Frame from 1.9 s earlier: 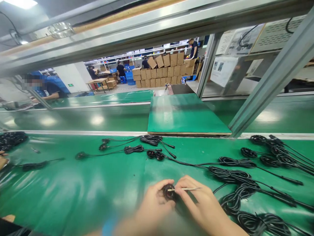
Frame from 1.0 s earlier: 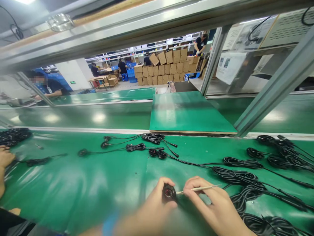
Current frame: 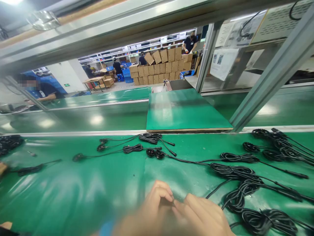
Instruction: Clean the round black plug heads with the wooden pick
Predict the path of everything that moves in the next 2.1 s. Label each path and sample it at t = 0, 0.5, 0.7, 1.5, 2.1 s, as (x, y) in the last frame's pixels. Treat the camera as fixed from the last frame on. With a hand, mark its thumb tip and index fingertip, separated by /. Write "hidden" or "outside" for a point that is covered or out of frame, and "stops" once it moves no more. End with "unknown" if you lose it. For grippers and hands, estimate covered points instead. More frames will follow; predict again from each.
wooden pick: (180, 196) (174, 200) (182, 192) (181, 178) (181, 178)
round black plug head with cable: (167, 202) (164, 195) (150, 176) hidden hidden
left hand: (169, 206)/(172, 204) (169, 203)/(170, 200) (155, 176)/(157, 174) (158, 162)/(161, 161) (150, 153)/(150, 149)
right hand: (180, 208)/(177, 210) (173, 203)/(177, 211) (179, 190)/(179, 194) (214, 166)/(206, 163) (217, 160)/(203, 156)

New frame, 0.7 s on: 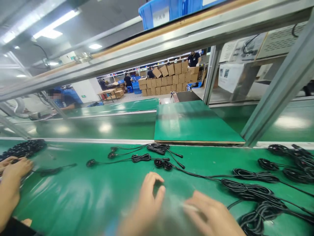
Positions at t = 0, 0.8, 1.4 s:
wooden pick: (190, 207) (189, 192) (189, 192)
left hand: (163, 187)/(164, 185) (166, 173)/(169, 172) (158, 163)/(158, 159)
right hand: (188, 205)/(188, 209) (226, 183)/(217, 178) (228, 176)/(212, 170)

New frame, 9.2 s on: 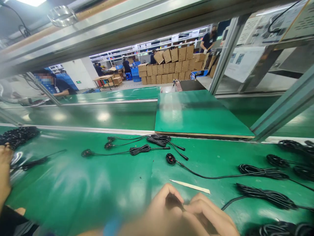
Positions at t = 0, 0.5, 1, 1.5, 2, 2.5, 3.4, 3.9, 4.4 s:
wooden pick: (191, 186) (191, 186) (191, 186) (188, 187) (209, 200) (202, 203) (204, 209) (199, 203) (198, 205)
round black plug head with cable: (174, 202) (176, 199) (177, 196) (178, 193) (177, 198) (178, 199) (178, 201) (177, 200) (177, 199)
left hand: (186, 211)/(180, 205) (181, 218)/(183, 217) (183, 219)/(184, 212) (189, 209)/(179, 182) (188, 208)/(184, 187) (187, 209)/(185, 196) (193, 218)/(189, 204) (191, 214)/(188, 202) (194, 215)/(186, 202)

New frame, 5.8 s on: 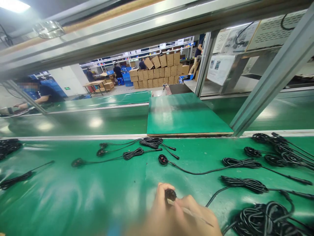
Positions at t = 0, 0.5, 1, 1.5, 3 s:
wooden pick: (189, 212) (210, 193) (194, 199) (187, 198) (166, 185)
left hand: (181, 205)/(173, 191) (178, 204)/(172, 188) (179, 203)/(172, 188) (182, 202)/(173, 191) (163, 168)/(160, 153)
right hand: (171, 208)/(172, 212) (193, 189)/(187, 184) (186, 198)/(179, 196) (181, 197)/(174, 195) (193, 175)/(185, 166)

